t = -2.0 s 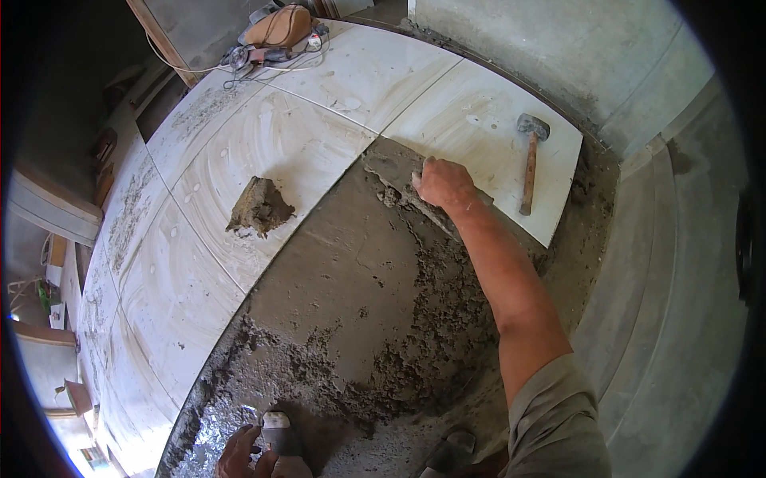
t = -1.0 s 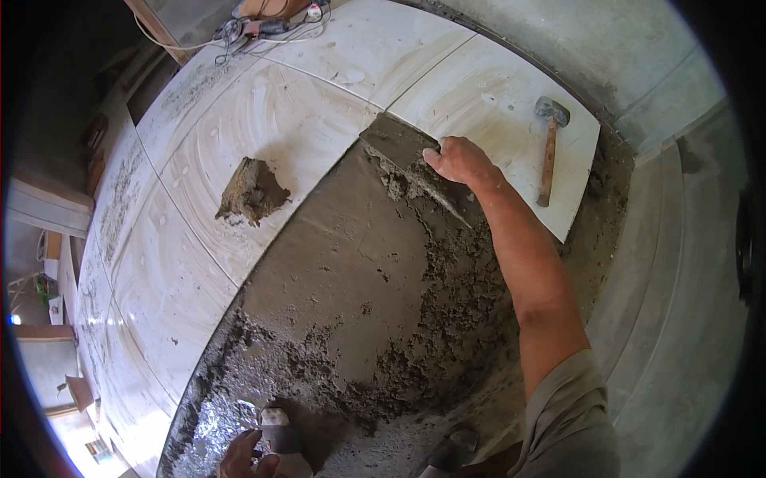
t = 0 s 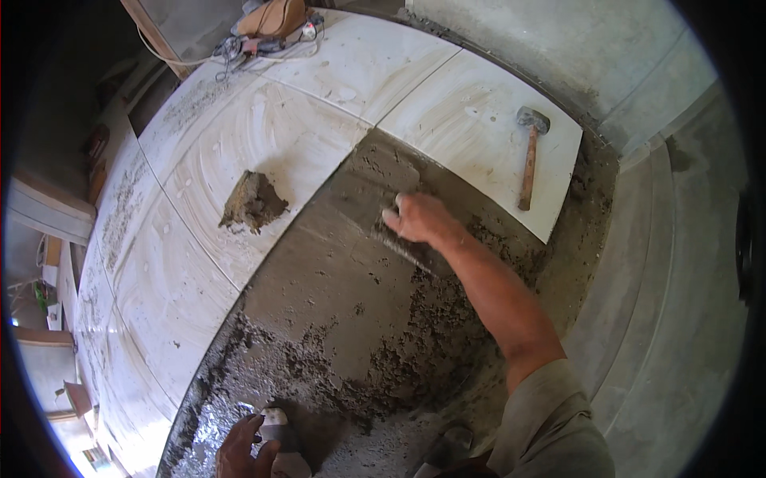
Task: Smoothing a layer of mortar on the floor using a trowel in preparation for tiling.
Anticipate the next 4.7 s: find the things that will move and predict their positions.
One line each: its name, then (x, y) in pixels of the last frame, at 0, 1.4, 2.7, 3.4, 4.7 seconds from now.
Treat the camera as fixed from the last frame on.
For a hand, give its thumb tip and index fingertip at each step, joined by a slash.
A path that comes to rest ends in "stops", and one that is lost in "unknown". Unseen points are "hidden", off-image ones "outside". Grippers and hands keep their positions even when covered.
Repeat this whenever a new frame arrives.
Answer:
rectangular steel trowel: (389, 222) (368, 275) (333, 299) (404, 190) (309, 358)
left hand: (270, 454)/(266, 429) (297, 470)/(283, 443) (315, 474)/(298, 443) outside/(288, 456) (321, 477)/(297, 448)
right hand: (386, 213)/(405, 213) (372, 265)/(391, 259) (325, 298)/(344, 289) (403, 192)/(423, 186) (303, 372)/(313, 352)

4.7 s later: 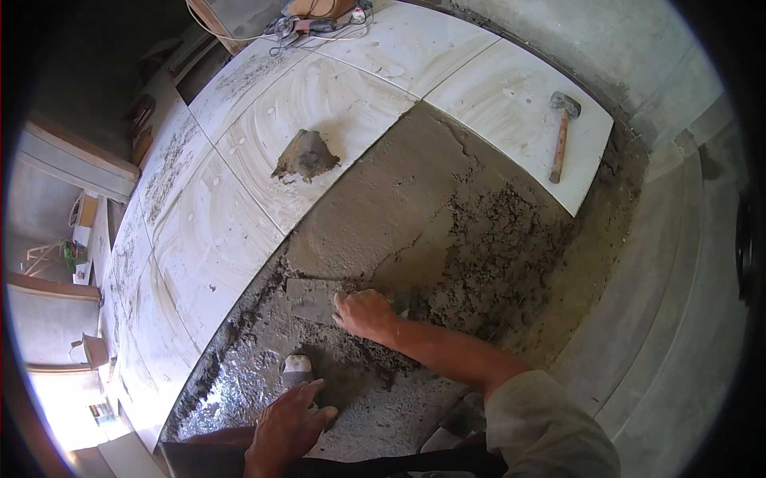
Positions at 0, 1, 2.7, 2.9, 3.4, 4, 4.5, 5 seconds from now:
rectangular steel trowel: (341, 304) hidden (588, 367) outside outside outside outside outside
left hand: (335, 413)/(317, 384) (394, 414)/(377, 376) (446, 354)/(446, 323) (464, 382)/(471, 354) (464, 428)/(473, 403) (454, 425)/(462, 407) (457, 438)/(458, 429) (464, 441)/(459, 431)
right hand: (333, 317)/(345, 298) (403, 336)/(416, 314) (569, 380)/(580, 386) outside outside outside outside outside

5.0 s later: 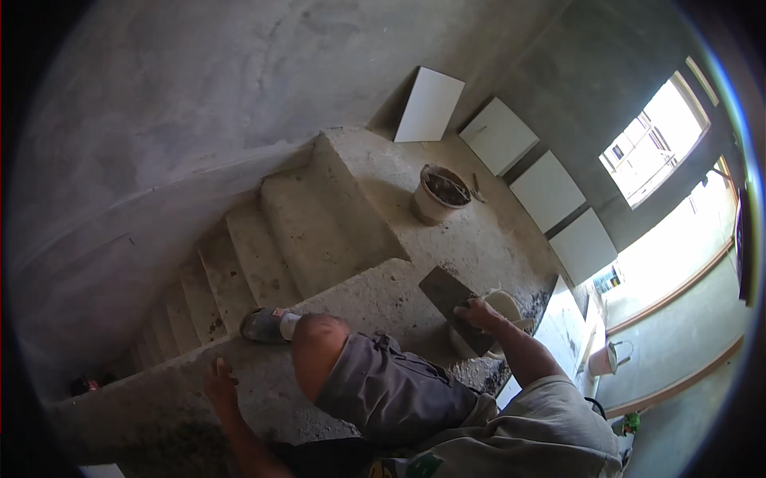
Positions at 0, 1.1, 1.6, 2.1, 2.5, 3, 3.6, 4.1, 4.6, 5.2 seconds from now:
rectangular steel trowel: (460, 308) (309, 254) (258, 307) (232, 309) (238, 308) (232, 303) (231, 312) (254, 301) (285, 416) (353, 477)
tan mortar bucket with wire handle: (440, 195) (440, 195) (440, 195) (440, 195) (442, 191) (440, 223) (439, 240) (443, 253) (435, 244) (425, 229)
left hand: (219, 362)/(224, 365) (286, 315)/(284, 324) (258, 317)/(271, 318) (234, 312)/(241, 320) (245, 317)/(249, 326) (242, 315)/(245, 322) (241, 329)/(244, 337) (272, 312)/(276, 330) (299, 414)/(316, 412) outside/(387, 475)
right hand: (456, 312)/(465, 314) (333, 273)/(333, 252) (310, 325)/(300, 322) (453, 207)/(449, 212) (452, 212)/(453, 214) (457, 256)/(457, 260) (461, 272)/(472, 281) (461, 259)/(462, 259) (465, 234)/(474, 239) (463, 200)/(476, 206)

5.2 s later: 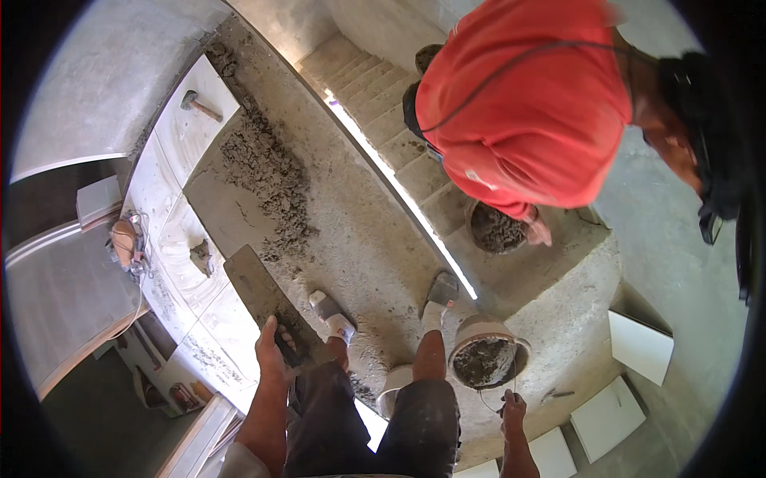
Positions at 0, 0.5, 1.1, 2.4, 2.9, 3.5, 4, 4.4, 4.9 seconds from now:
rectangular steel trowel: (275, 311) (232, 346) (209, 372) (258, 229) (339, 280) (318, 282) (310, 274) (303, 279) (313, 274)
tan mortar bucket with wire handle: (488, 354) (440, 313) (301, 312) (300, 281) (300, 281) (297, 278) stops
left hand: (269, 318)/(278, 328) (231, 353)/(243, 361) (208, 382)/(218, 382) (263, 281)/(274, 275) (269, 307)/(263, 319) (269, 298)/(280, 290) (262, 300)/(274, 295) (260, 298)/(277, 298) (261, 301)/(276, 303)
right hand: (509, 390)/(502, 400) (453, 372)/(462, 376) (314, 339)/(330, 346) (276, 269)/(291, 248) (334, 304)/(353, 294) (305, 292)/(324, 284) (307, 297)/(320, 283) (294, 291)/(305, 276) (300, 291)/(309, 278)

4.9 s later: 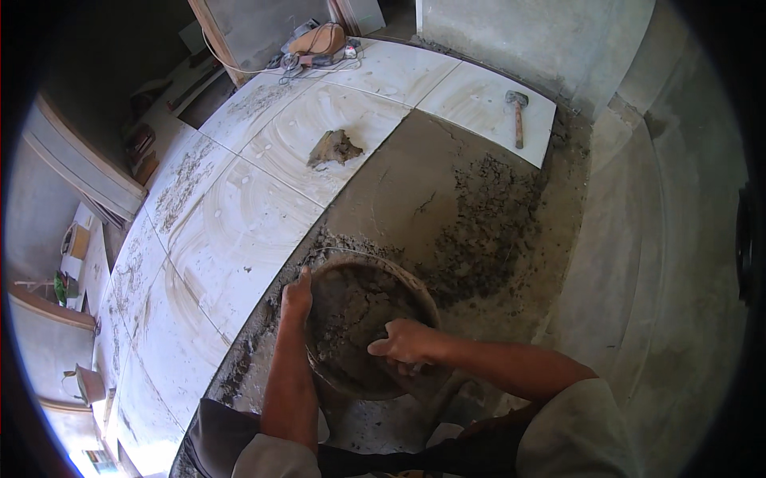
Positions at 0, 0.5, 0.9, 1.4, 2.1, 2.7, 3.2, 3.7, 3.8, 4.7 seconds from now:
rectangular steel trowel: (407, 361) (420, 340) (512, 304) (523, 257) (492, 280) (531, 251) (522, 241) (487, 268) (476, 277) (451, 293)
tan mortar bucket with wire handle: (369, 325) (363, 326) (366, 327) (340, 352) (314, 349) (311, 355) (312, 355) stops
left hand: (308, 266)/(305, 286) (295, 267)/(296, 282) (292, 264)/(295, 282) (260, 338)/(265, 351) (237, 302)/(246, 326) (232, 307)/(243, 331) (234, 305)/(245, 323) stops
right hand: (370, 349)/(392, 352) (427, 361)/(440, 360) (519, 326)/(523, 329) (520, 256)/(520, 265) (491, 310)/(500, 300) (527, 269)/(539, 273) (515, 260)/(528, 265) (483, 286)/(496, 287) (472, 294)/(487, 291) (446, 307)/(462, 301)

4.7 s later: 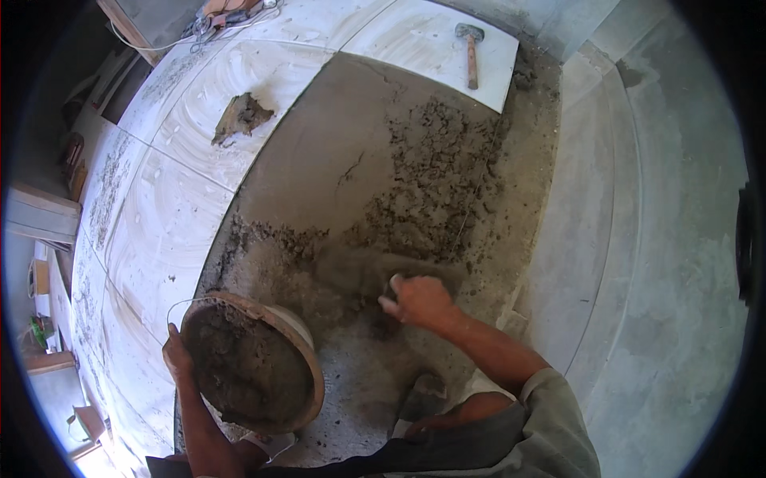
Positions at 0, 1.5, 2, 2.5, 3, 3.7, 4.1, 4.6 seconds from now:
rectangular steel trowel: (390, 277) (456, 192) (301, 298) (314, 367) (277, 384) (297, 409) (289, 397) (443, 262)
tan mortar bucket with wire handle: (253, 362) (252, 361) (264, 356) (269, 352) (267, 355) (267, 353) (257, 351) (258, 356)
left hand: (168, 324)/(183, 344) (171, 322)/(183, 339) (177, 321)/(186, 333) (180, 319)/(194, 330) (186, 313)/(198, 329) (184, 312)/(194, 325) (179, 310)/(195, 329) (177, 312)/(188, 331)
right hand: (385, 296)/(405, 284) (452, 200)/(473, 199) (340, 324)/(351, 303) (323, 394)/(344, 377) (274, 404)/(297, 401) (270, 407)/(304, 407) (284, 401)/(318, 398) (447, 256)/(453, 263)

